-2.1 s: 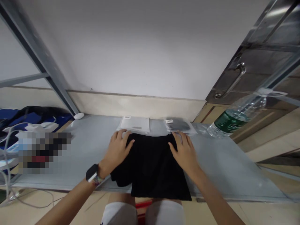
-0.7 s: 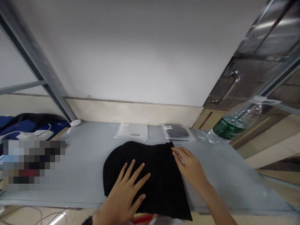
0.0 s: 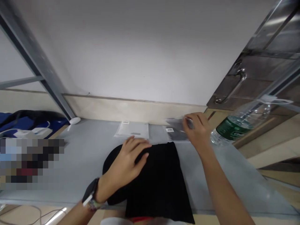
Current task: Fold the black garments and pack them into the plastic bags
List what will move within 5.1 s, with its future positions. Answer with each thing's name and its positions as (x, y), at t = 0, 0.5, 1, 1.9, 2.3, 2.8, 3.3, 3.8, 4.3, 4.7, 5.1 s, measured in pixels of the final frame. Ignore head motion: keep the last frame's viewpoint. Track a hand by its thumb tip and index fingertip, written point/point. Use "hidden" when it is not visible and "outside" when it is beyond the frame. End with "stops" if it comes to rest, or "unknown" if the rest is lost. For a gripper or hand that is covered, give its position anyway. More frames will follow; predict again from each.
frosted plastic zip bag with logo: (180, 125) (159, 127) (153, 126) (151, 127) (153, 133) (148, 135) (146, 133) (155, 128) (154, 127) (154, 128) (145, 123)
black balaclava: (180, 125) (159, 127) (153, 126) (149, 121) (152, 130) (148, 131) (149, 128) (160, 118) (158, 112) (161, 114) (174, 101)
left hand: (145, 153)/(153, 147) (161, 112)/(160, 114) (157, 106)/(155, 111) (138, 113)/(136, 114) (150, 130)/(146, 128) (148, 120)/(145, 122) (151, 118)/(149, 122) (152, 125)/(154, 122) (150, 122)/(146, 124) (149, 123)/(146, 124) (138, 119)/(134, 121)
right hand: (186, 118)/(183, 119) (163, 108)/(162, 109) (155, 106)/(158, 111) (167, 119)/(167, 120) (165, 123)/(165, 124) (149, 133)/(147, 124) (150, 127)/(144, 123) (159, 116)/(156, 112) (156, 120)/(155, 113) (159, 118)/(164, 118) (176, 100)/(179, 98)

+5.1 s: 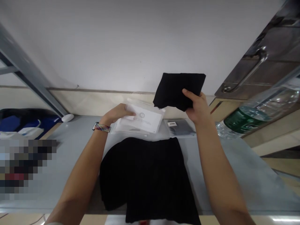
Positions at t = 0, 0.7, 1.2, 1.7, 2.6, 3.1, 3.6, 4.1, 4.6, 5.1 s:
frosted plastic zip bag with logo: (144, 117) (134, 120) (134, 123) (133, 125) (127, 140) stops
black balaclava: (178, 91) (179, 91) (180, 90) (178, 90) (156, 126) (157, 166) (158, 159) (152, 147) (158, 155) (164, 152)
left hand: (136, 114)/(132, 117) (126, 118)/(122, 116) (125, 117)/(124, 119) (116, 120)/(124, 122) (146, 136)/(149, 122) (142, 181)/(145, 170) (140, 153)/(137, 160) (137, 127)/(137, 123) (158, 150)/(164, 152) (154, 138)/(161, 139)
right hand: (181, 89)/(184, 88) (183, 87)/(184, 87) (184, 86)/(186, 85) (182, 87)/(182, 86) (175, 117)/(175, 119) (176, 167)/(174, 163) (176, 154)/(177, 161) (168, 126)/(165, 127) (170, 179)/(172, 176) (192, 163)/(188, 166)

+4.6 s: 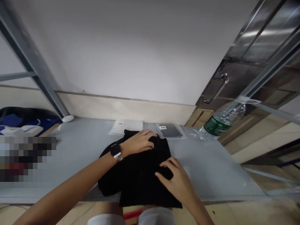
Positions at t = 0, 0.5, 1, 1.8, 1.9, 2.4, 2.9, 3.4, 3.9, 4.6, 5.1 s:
black balaclava: (150, 153) (155, 150) (185, 111) (140, 172) (140, 173) (141, 172) (143, 166) (142, 170) stops
left hand: (150, 146)/(155, 149) (147, 137)/(153, 138) (171, 80)/(168, 88) (103, 154)/(102, 154) (103, 150)/(100, 149) (129, 141)/(126, 142) (123, 135)/(122, 135) (130, 143)/(130, 135) (135, 165)/(138, 147) (133, 174)/(138, 151) unknown
right hand: (159, 170)/(161, 168) (175, 153)/(173, 157) (228, 103)/(227, 104) (133, 130)/(131, 128) (142, 133)/(139, 133) (168, 154)/(167, 156) (166, 133)/(164, 135) (151, 160)/(151, 145) (150, 161)/(156, 147) (168, 144)/(164, 140) (168, 131)/(167, 134)

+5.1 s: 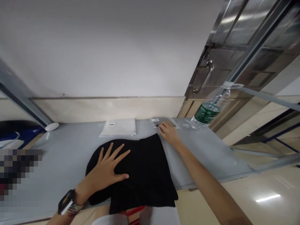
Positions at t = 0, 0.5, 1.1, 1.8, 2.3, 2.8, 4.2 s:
frosted plastic zip bag with logo: (165, 123) (162, 115) (136, 127) (125, 126) (131, 129) (131, 131) (135, 132)
black balaclava: (165, 123) (162, 116) (138, 129) (128, 129) (134, 132) (136, 132) (144, 133)
right hand: (160, 126)/(160, 129) (169, 103)/(168, 104) (137, 118)/(138, 120) (146, 125)/(146, 128) (153, 123)/(153, 124) (153, 124)/(149, 121) (147, 133)/(143, 131)

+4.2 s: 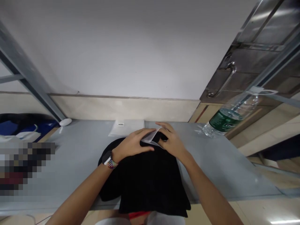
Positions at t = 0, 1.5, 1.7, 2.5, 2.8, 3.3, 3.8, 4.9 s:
frosted plastic zip bag with logo: (151, 138) (131, 129) (126, 134) stops
black balaclava: (157, 137) (172, 122) (167, 123) (153, 127) (154, 127) (152, 134) (154, 168) (149, 151)
left hand: (153, 149)/(157, 129) (110, 125)/(119, 118) (121, 120)/(125, 114) (136, 122)/(145, 122) (138, 124)/(141, 124) (136, 133)/(139, 126) (127, 181)/(145, 170) (144, 143)/(141, 140)
right hand: (159, 137)/(154, 134) (175, 120)/(175, 120) (169, 122)/(169, 122) (165, 123)/(159, 125) (171, 121)/(166, 124) (168, 125)/(168, 127) (173, 170)/(167, 159) (158, 132)/(160, 129)

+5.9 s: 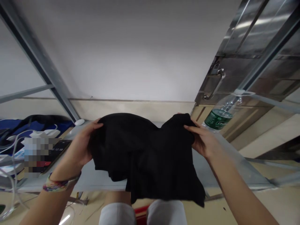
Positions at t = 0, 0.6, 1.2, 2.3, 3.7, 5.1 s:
black balaclava: (148, 151) (148, 164) (145, 162) (145, 162) (148, 163) (148, 167)
left hand: (104, 126)/(106, 123) (133, 141)/(128, 143) (126, 137)/(125, 132) (133, 158)/(135, 145) (121, 146)/(114, 137) (102, 155)/(105, 148)
right hand: (182, 127)/(181, 119) (165, 141)/(166, 137) (168, 135)/(167, 130) (150, 170)/(150, 154) (170, 151)/(171, 141) (183, 155)/(183, 147)

